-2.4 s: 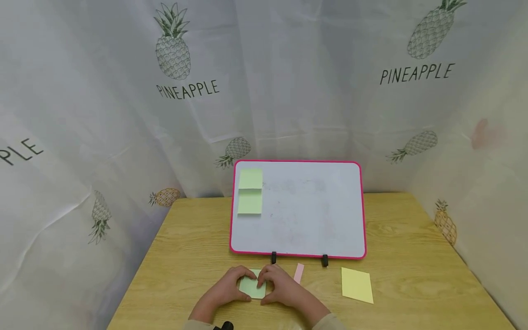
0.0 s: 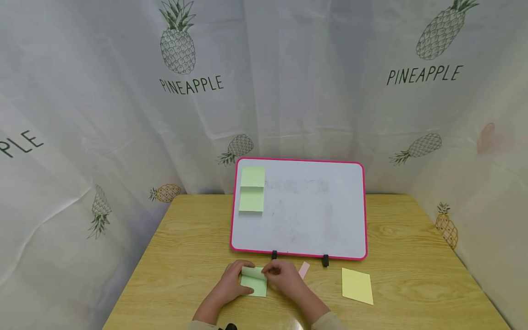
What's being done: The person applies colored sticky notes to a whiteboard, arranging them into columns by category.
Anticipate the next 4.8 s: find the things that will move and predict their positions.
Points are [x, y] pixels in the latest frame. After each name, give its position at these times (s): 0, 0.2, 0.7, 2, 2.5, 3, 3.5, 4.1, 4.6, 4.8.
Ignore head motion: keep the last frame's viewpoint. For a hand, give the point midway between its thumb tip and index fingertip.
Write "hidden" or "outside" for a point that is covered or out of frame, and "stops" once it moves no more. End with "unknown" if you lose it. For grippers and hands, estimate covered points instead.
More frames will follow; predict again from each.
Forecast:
green sticky note: [254, 273] [254, 271] [257, 264] [261, 254] [261, 242] [253, 229] [251, 222] [249, 225] stops
left hand: [255, 284] [254, 283] [252, 281] [253, 280] [252, 278] [235, 253] [225, 238] [238, 230] [243, 232] [243, 232]
right hand: [264, 279] [264, 278] [266, 270] [273, 257] [275, 244] [266, 234] [261, 234] [258, 237] stops

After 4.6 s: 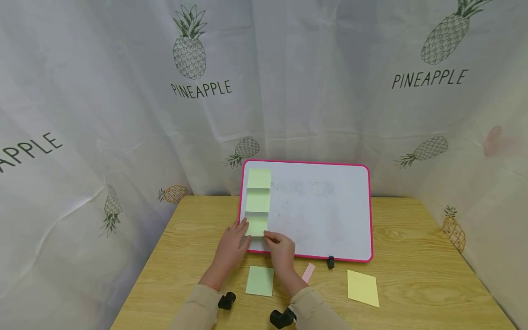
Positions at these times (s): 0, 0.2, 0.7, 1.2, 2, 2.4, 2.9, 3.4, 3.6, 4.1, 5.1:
left hand: [250, 233] [250, 232] [249, 235] [248, 236] [251, 235] [260, 235] [271, 239] [280, 246] [284, 252] [288, 267] [283, 285]
right hand: [263, 238] [262, 240] [261, 239] [254, 239] [259, 243] [266, 242] [276, 242] [295, 252] [301, 257] [304, 276] [291, 292]

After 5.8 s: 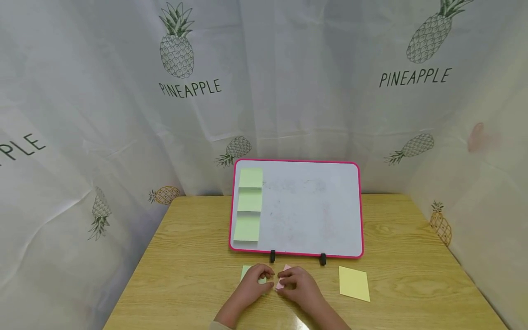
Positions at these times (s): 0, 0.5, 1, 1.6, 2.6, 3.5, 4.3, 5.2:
narrow pink sticky note: hidden [280, 281] [278, 279] [278, 278] [280, 274] [282, 262] [285, 258] [293, 227]
right hand: [279, 293] [279, 289] [280, 282] [281, 282] [283, 275] [285, 259] [288, 252] [295, 222]

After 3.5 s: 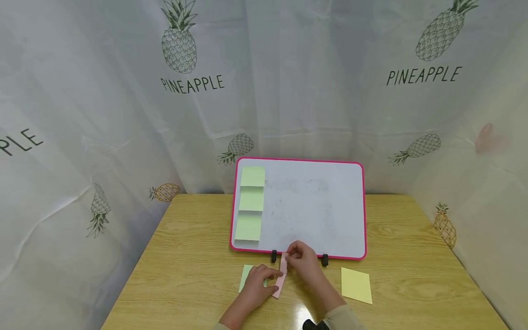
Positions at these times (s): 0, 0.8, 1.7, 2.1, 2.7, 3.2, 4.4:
narrow pink sticky note: [284, 262] [287, 259] [296, 228] [298, 209] [288, 177] stops
left hand: [283, 286] [284, 286] [286, 281] [285, 259] [269, 198] [271, 185] [283, 176]
right hand: [288, 260] [291, 253] [298, 222] [300, 208] [292, 184] [287, 184] [286, 186]

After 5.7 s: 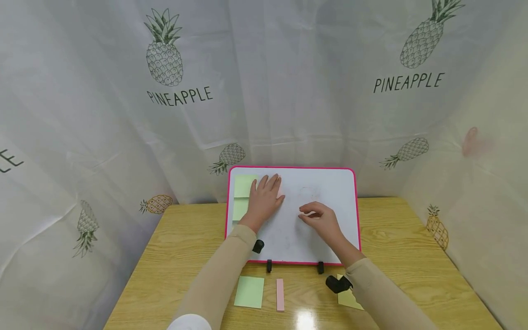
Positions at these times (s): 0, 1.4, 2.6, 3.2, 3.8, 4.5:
left hand: [283, 188] [289, 229] [281, 291] [283, 299] [282, 300] [280, 304]
right hand: [301, 215] [295, 254] [288, 295] [282, 303] [281, 302] [283, 297]

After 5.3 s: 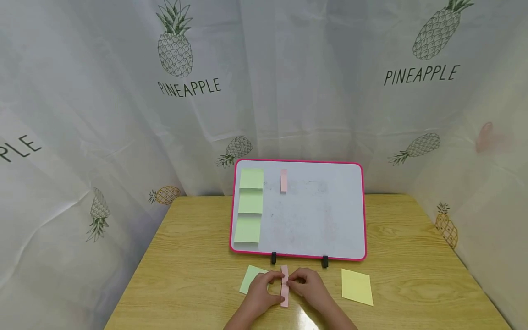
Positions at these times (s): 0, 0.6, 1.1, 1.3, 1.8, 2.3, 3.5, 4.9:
narrow pink sticky note: [285, 274] [285, 273] [284, 270] [285, 269] [287, 267] [289, 265] [293, 228] [283, 203]
left hand: [287, 293] [286, 295] [286, 296] [287, 295] [286, 295] [287, 295] [285, 276] [276, 209]
right hand: [288, 286] [288, 282] [286, 272] [287, 269] [289, 263] [293, 259] [297, 224] [285, 211]

